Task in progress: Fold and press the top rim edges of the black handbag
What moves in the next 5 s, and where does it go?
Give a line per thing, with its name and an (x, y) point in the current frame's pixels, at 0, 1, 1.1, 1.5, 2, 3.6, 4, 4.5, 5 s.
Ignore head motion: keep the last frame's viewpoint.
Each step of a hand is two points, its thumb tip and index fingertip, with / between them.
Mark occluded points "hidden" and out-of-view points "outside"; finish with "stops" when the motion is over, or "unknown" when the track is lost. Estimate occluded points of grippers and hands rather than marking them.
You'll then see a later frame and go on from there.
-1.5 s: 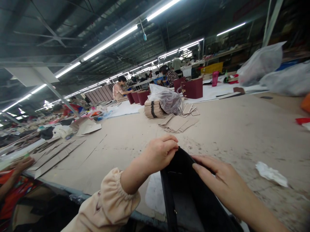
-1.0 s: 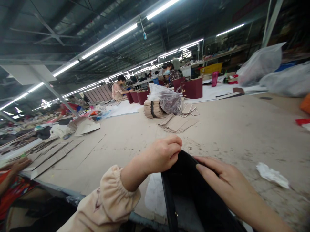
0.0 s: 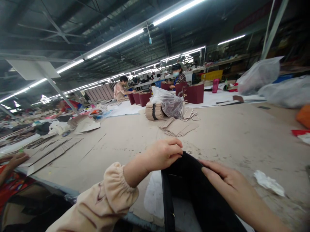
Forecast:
black handbag: (196, 198) (191, 206) (191, 206) (193, 206) (194, 204) (197, 206) (198, 205) (191, 197) (190, 196)
left hand: (179, 155)/(183, 158) (177, 154)/(180, 159) (176, 155)/(180, 160) (176, 155)/(179, 160) (179, 153)/(182, 154) (184, 152)/(185, 154) (182, 154)/(185, 155) (167, 156)/(167, 145) (166, 157)/(167, 147)
right hand: (203, 168)/(194, 160) (187, 152)/(191, 160) (186, 151)/(191, 160) (186, 151)/(187, 157) (187, 151)/(188, 158) (192, 152)/(197, 164) (189, 153)/(194, 161) (189, 157)/(187, 155) (193, 155)/(188, 148)

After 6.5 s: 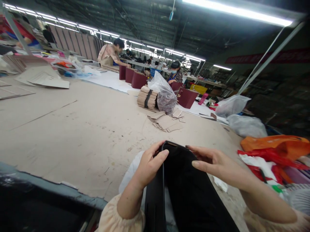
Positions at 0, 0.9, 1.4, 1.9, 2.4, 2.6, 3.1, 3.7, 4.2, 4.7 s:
black handbag: (183, 193) (183, 189) (183, 190) (185, 191) (184, 191) (185, 191) (188, 193) (208, 210) (200, 203) (194, 206)
left hand: (167, 150)/(168, 141) (168, 152)/(169, 142) (172, 154)/(173, 145) (173, 154)/(174, 145) (173, 155)/(175, 146) (175, 156)/(177, 146) (176, 155)/(175, 144) (191, 163)/(188, 152) (191, 150)/(188, 150) (188, 147)/(179, 149)
right hand: (193, 160)/(185, 149) (176, 147)/(173, 147) (177, 146)/(180, 151) (177, 152)/(174, 147) (175, 148)/(177, 154) (175, 148)/(177, 154) (205, 178)/(201, 154) (217, 170)/(205, 166) (216, 167)/(205, 164) (214, 163)/(206, 169)

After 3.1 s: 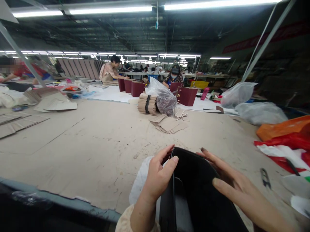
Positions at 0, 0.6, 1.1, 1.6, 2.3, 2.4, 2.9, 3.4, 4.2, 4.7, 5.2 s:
black handbag: (195, 197) (221, 214) (213, 206) (206, 211) (206, 225) (208, 226) (199, 225) (206, 229) (202, 227) (195, 225) (196, 216)
left hand: (176, 157)/(175, 146) (193, 163)/(190, 152) (194, 149)/(190, 149) (190, 147)/(181, 149) (198, 148)/(187, 155) (197, 149)/(182, 155) (182, 155)/(171, 158) (189, 145)/(173, 158) (183, 169)/(168, 171) (172, 155)/(164, 162) (201, 156)/(194, 150)
right hand: (211, 177)/(204, 152) (225, 167)/(212, 164) (225, 164)/(212, 163) (220, 160)/(214, 168) (217, 163)/(205, 165) (217, 164)/(204, 165) (216, 165)/(202, 162) (213, 163)/(199, 161) (212, 165)/(198, 161) (223, 163)/(199, 159) (218, 160)/(197, 160)

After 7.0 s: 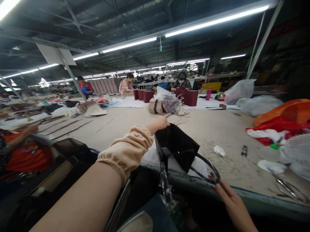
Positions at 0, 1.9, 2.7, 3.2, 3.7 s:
black handbag: (177, 150) (162, 150) (148, 149) (156, 150) (156, 146)
left hand: (170, 125)/(167, 128) (174, 197)/(171, 174) unknown

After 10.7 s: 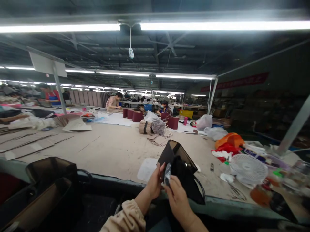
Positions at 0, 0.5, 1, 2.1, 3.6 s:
black handbag with tan inner rim: (180, 168) (170, 168) (167, 167) (169, 177) (179, 184)
left hand: (159, 161)/(167, 161) (158, 173)/(157, 160) (152, 166)/(156, 164) (161, 172)/(165, 161) unknown
right hand: (167, 184)/(163, 181) (146, 199)/(142, 193) (188, 183)/(192, 174) (173, 179)/(171, 180) (185, 172)/(181, 168)

